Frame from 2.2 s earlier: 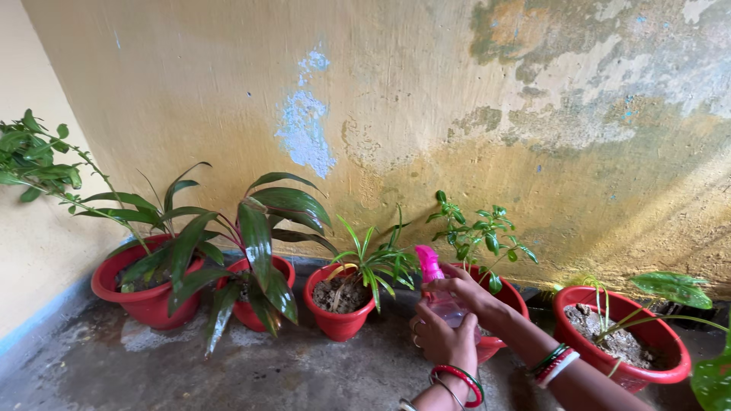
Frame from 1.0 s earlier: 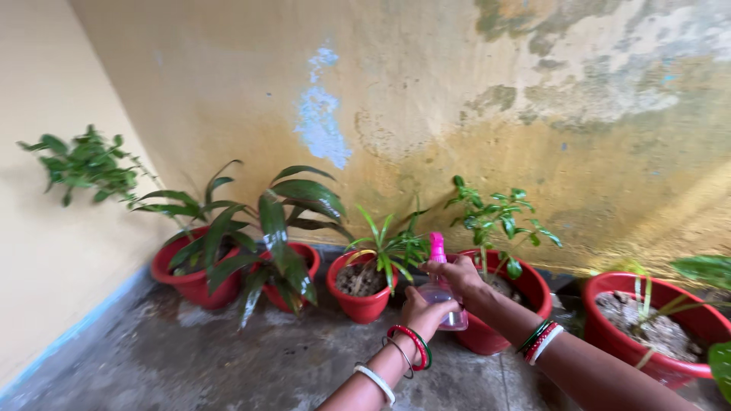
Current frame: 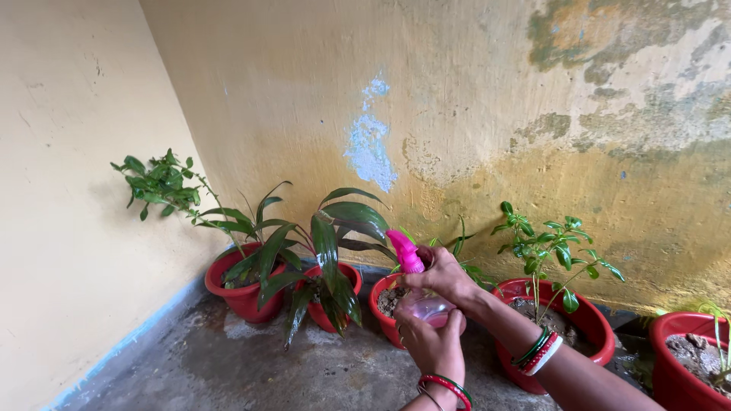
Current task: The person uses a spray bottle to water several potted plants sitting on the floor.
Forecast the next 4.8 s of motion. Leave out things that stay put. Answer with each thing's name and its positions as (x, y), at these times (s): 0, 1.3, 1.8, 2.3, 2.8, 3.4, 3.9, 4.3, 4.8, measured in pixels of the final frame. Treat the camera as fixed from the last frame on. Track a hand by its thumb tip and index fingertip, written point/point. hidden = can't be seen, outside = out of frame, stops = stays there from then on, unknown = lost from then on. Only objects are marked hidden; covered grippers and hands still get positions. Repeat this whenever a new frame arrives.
clear spray bottle with pink nozzle: (419, 284) (335, 246) (315, 234) (290, 241) (290, 239) (395, 257) (407, 281) (423, 335) (406, 334)
left hand: (460, 310)/(413, 297) (368, 261)/(327, 262) (335, 250)/(305, 246) (313, 246)/(286, 252) (311, 246)/(284, 250) (418, 271)/(386, 265) (442, 300)/(391, 292) (460, 350)/(414, 349) (442, 350)/(399, 344)
right hand: (400, 282)/(404, 258) (319, 243)/(328, 228) (295, 230)/(306, 211) (274, 242)/(282, 230) (276, 241)/(284, 220) (382, 252)/(386, 236) (390, 280)/(395, 253) (401, 335)/(400, 304) (389, 336)/(390, 301)

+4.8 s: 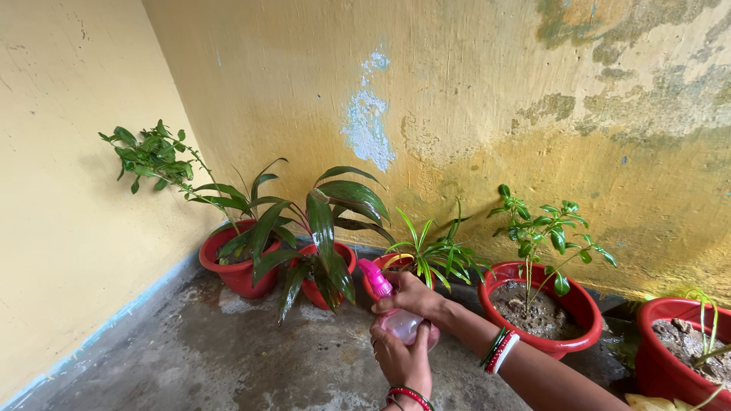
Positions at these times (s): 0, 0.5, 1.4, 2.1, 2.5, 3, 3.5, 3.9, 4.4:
clear spray bottle with pink nozzle: (393, 308) (416, 306) (473, 313) (513, 297) (518, 292) (560, 281) (595, 304) (629, 348) (657, 356)
left hand: (427, 323)/(385, 318) (442, 332)/(404, 309) (496, 342)/(461, 312) (519, 327)/(501, 283) (524, 318)/(504, 279) (581, 314)/(542, 277) (611, 341)/(574, 294) (631, 380)/(617, 334) (656, 381)/(641, 339)
right hand: (376, 309)/(377, 276) (403, 303)/(411, 280) (455, 302)/(467, 284) (501, 276)/(526, 269) (508, 270)/(522, 269) (542, 263)/(550, 257) (574, 282)/(593, 261) (619, 319)/(645, 318) (653, 321)/(687, 330)

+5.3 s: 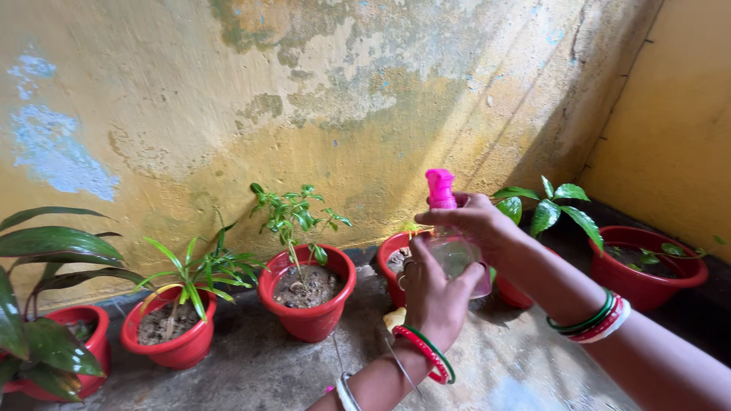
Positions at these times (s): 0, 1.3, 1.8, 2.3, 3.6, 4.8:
clear spray bottle with pink nozzle: (451, 236) (551, 233) (534, 225) (547, 223) (565, 235) (576, 239)
left hand: (480, 268)/(424, 240) (600, 273)/(525, 238) (554, 259)/(510, 232) (569, 242)/(527, 224) (584, 253)/(536, 236) (593, 261)/(552, 237)
right hand: (420, 218)/(428, 207) (523, 218)/(521, 207) (520, 213)/(530, 216) (532, 212)/(540, 204) (552, 225)/(553, 216) (561, 229)/(566, 217)

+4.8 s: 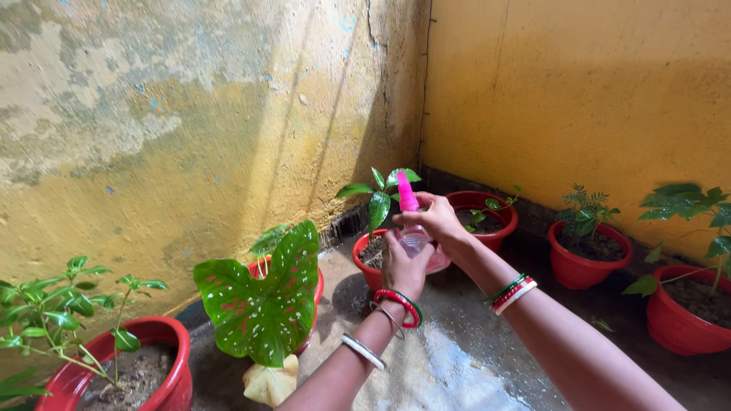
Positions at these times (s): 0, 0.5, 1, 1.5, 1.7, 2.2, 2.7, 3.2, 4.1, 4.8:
clear spray bottle with pink nozzle: (415, 225) (426, 240) (448, 240) (479, 227) (482, 227) (487, 213) (489, 218) (490, 225) (488, 232) (561, 245)
left hand: (433, 243)/(396, 229) (445, 268)/(411, 249) (464, 266)/(431, 238) (489, 257)/(464, 224) (491, 252)/(467, 223) (493, 240)/(469, 210) (495, 246)/(478, 221) (495, 255)/(479, 226) (493, 258)/(478, 233) (562, 270)/(545, 239)
right hand: (398, 221)/(403, 204) (408, 236)/(412, 223) (435, 231)/(442, 221) (469, 218)/(485, 202) (473, 218)/(488, 206) (482, 204)/(493, 196) (477, 209)/(485, 191) (480, 216)/(491, 203) (479, 220)/(490, 211) (552, 229)/(573, 223)

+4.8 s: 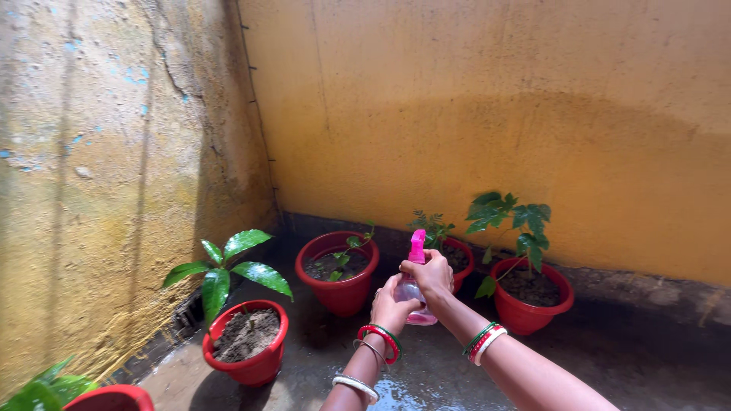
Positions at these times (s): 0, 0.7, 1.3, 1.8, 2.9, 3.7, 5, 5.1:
clear spray bottle with pink nozzle: (416, 279) (427, 277) (430, 279) (428, 281) (486, 270) (507, 285) (489, 274) (487, 275)
left hand: (421, 306)/(401, 275) (437, 307)/(415, 277) (438, 308)/(417, 276) (439, 311)/(416, 283) (485, 296)/(473, 262) (512, 323)/(498, 281) (514, 319)/(480, 272) (512, 317)/(478, 271)
right hand: (403, 265)/(421, 253) (414, 267)/(428, 252) (419, 266)/(435, 256) (414, 270)/(427, 259) (474, 253)/(495, 247) (494, 272)/(503, 271) (469, 265)/(483, 251) (469, 265)/(482, 253)

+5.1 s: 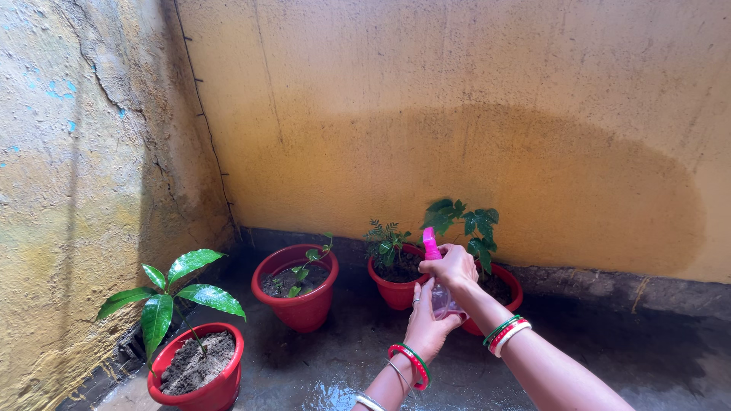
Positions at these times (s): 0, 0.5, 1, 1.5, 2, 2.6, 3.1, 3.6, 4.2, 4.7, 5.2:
clear spray bottle with pink nozzle: (440, 277) (400, 282) (371, 285) (333, 299) (313, 298) (260, 320) (247, 330) (259, 342) (240, 345) (203, 391) outside
left hand: (462, 317)/(430, 274) (418, 309)/(381, 288) (394, 312)/(358, 292) (352, 325)/(318, 309) (329, 330)/(298, 306) (284, 344)/(246, 328) (270, 361)/(250, 342) (294, 369)/(267, 361) (259, 384)/(212, 369) (248, 403)/outside outside
right hand: (422, 269)/(436, 256) (384, 274)/(396, 263) (354, 281)/(364, 257) (315, 296)/(323, 277) (294, 293)/(308, 274) (238, 320)/(231, 299) (202, 316)/(218, 303) (213, 319)/(228, 323) (210, 312)/(219, 327) (126, 393)/(140, 390) outside

